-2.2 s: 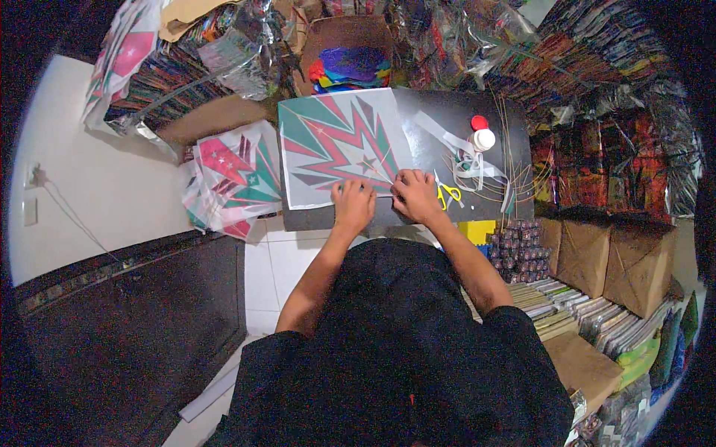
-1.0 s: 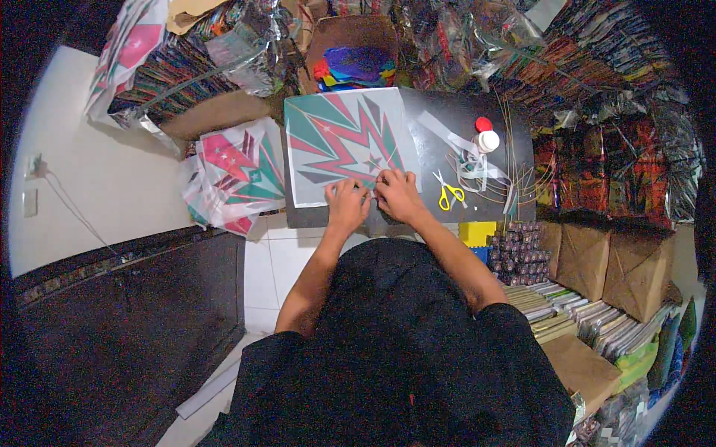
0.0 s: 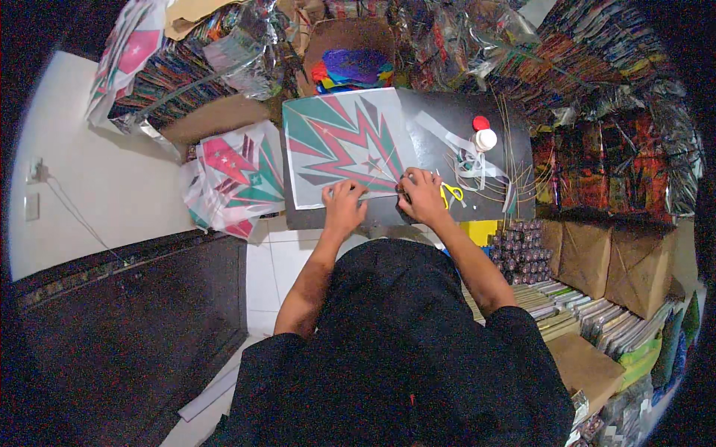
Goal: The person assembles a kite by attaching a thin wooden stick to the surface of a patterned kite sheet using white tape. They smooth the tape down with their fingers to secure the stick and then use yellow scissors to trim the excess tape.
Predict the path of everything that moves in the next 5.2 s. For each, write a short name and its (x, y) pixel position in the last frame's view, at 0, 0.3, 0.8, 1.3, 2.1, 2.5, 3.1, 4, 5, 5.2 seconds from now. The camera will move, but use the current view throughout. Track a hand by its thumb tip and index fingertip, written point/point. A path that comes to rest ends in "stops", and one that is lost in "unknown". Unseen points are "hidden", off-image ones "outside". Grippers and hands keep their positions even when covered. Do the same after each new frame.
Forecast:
left hand: (365, 203)/(365, 193) (354, 206)/(356, 194) (356, 204)/(355, 196) (357, 201)/(355, 195) (359, 203)/(357, 196) (360, 202)/(358, 196) (358, 203)/(355, 196) (352, 210)/(357, 196) stops
right hand: (402, 199)/(403, 187) (378, 202)/(379, 191) (370, 205)/(369, 189) (366, 205)/(366, 193) (369, 207)/(369, 189) (369, 208)/(369, 192) (376, 203)/(375, 192) (415, 203)/(414, 184) stops

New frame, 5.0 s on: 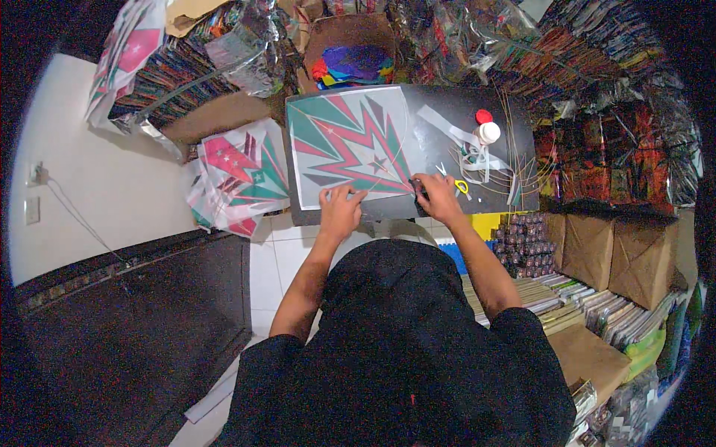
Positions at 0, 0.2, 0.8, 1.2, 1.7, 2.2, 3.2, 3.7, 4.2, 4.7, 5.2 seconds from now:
left hand: (357, 207)/(365, 192) (357, 206)/(364, 193) (365, 203)/(364, 193) (365, 203)/(363, 194) (365, 201)/(363, 194) (365, 198)/(366, 196) (375, 203)/(377, 198) (376, 206)/(377, 198) (377, 204)/(377, 197) (392, 197)/(377, 192) (392, 195)/(376, 187)
right hand: (419, 194)/(415, 180) (419, 194)/(415, 180) (420, 194)/(419, 176) (422, 193)/(428, 169) (422, 193)/(432, 166) (421, 193)/(432, 165) (425, 192)/(436, 165) (394, 201)/(411, 166) (408, 195)/(428, 164) stops

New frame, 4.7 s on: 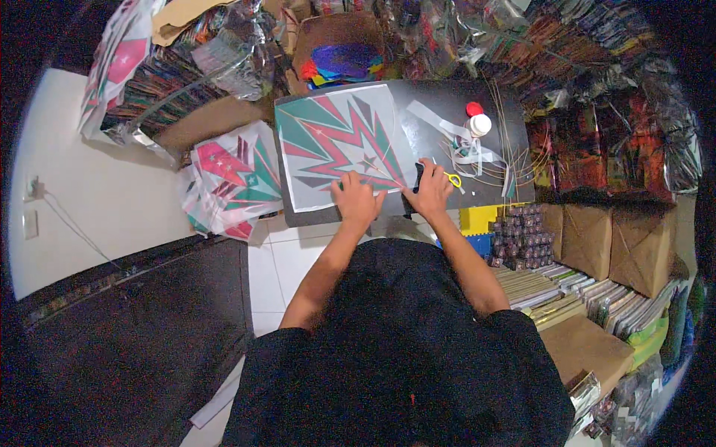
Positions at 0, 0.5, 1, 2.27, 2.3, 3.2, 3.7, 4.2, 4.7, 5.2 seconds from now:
left hand: (382, 194)/(366, 190) (382, 192)/(366, 184) (371, 194)/(353, 178) (348, 203)/(342, 196) (348, 203)/(342, 196) (351, 209)/(352, 201) stops
right hand: (403, 190)/(424, 160) (399, 188)/(421, 159) (399, 188)/(422, 160) (378, 192)/(386, 162) (379, 192)/(387, 162) (365, 209)/(362, 194) (374, 203)/(372, 187) (370, 206)/(367, 190) (367, 210)/(363, 195) (362, 211)/(360, 197)

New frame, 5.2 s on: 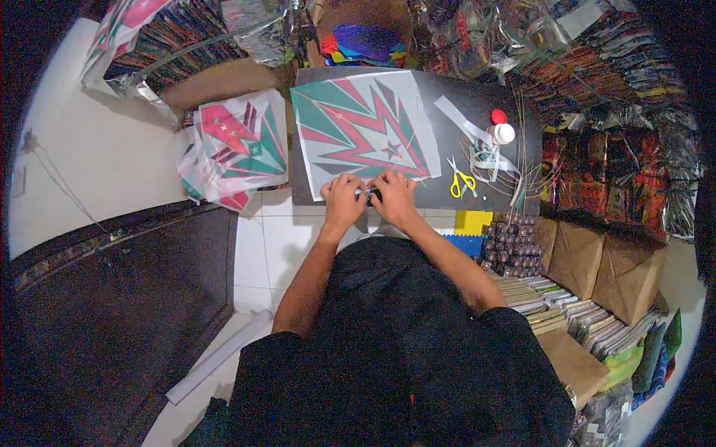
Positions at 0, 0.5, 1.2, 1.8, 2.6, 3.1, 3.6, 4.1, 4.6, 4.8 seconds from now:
right hand: (373, 198)/(373, 184) (372, 196)/(370, 185) (380, 198)/(375, 183) (385, 195)/(381, 183) (381, 199)/(375, 186) (393, 192)/(392, 175) (388, 189)/(394, 169) (379, 185)/(393, 157) (391, 182)/(405, 156) (394, 185)/(411, 159)

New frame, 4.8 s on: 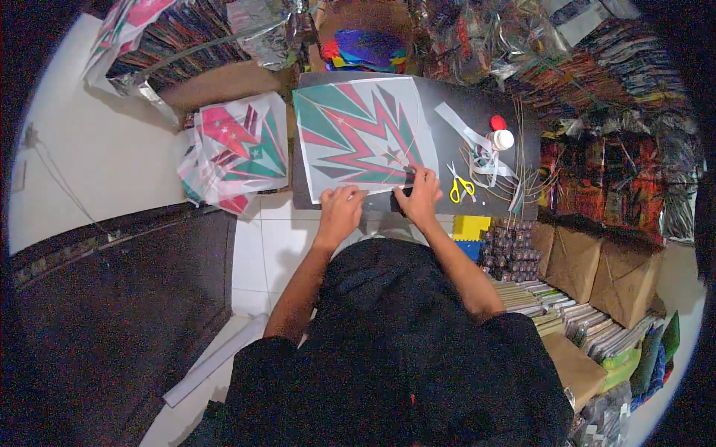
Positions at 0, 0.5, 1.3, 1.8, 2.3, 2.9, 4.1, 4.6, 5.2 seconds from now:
white kite with green and red star pattern: (364, 135) (363, 134) (363, 134) (362, 132) (363, 133) (353, 142) (406, 130) (399, 154) (400, 149)
left hand: (361, 205)/(366, 194) (361, 212)/(367, 194) (357, 212)/(359, 194) (340, 215)/(341, 194) (348, 214)/(352, 195) (325, 220)/(333, 208) (281, 99)/(288, 83) (342, 86)/(339, 71) (349, 81)/(339, 78)
right hand: (395, 190)/(412, 165) (394, 190)/(416, 165) (403, 188)/(426, 166) (396, 189)/(421, 165) (397, 189)/(419, 163) (419, 184)/(438, 159) (496, 106)/(520, 73) (488, 79)/(508, 51) (487, 83)/(506, 58)

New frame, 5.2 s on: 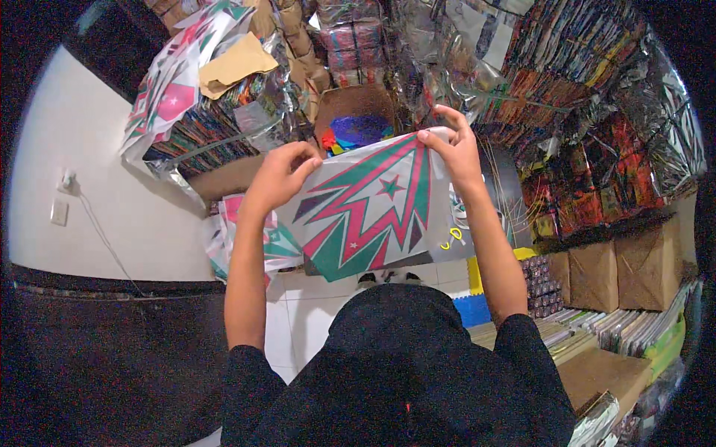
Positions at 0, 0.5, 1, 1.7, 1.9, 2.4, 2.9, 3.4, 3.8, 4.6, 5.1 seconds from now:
white kite with green and red star pattern: (366, 206) (366, 209) (360, 205) (355, 197) (364, 195) (391, 190) (386, 192) (381, 194) (380, 197) (352, 207) (348, 185)
left hand: (319, 162)/(314, 161) (302, 167)/(301, 166) (312, 161)/(309, 160) (292, 157)/(290, 161) (292, 156)/(293, 155) (292, 170)/(294, 166) (292, 170)/(293, 168) (303, 161)/(304, 158) (308, 162)/(306, 163) (374, 151)/(369, 128) (324, 129)/(319, 133)
right hand: (419, 134)/(435, 108) (425, 137)/(437, 114) (373, 156)/(371, 116) (416, 142)/(416, 116) (423, 122)/(427, 101) (435, 109)/(441, 94) (433, 112)/(441, 97) (427, 116)/(434, 101) (424, 119)/(430, 103) (373, 135)/(377, 110) (419, 147)/(419, 129)

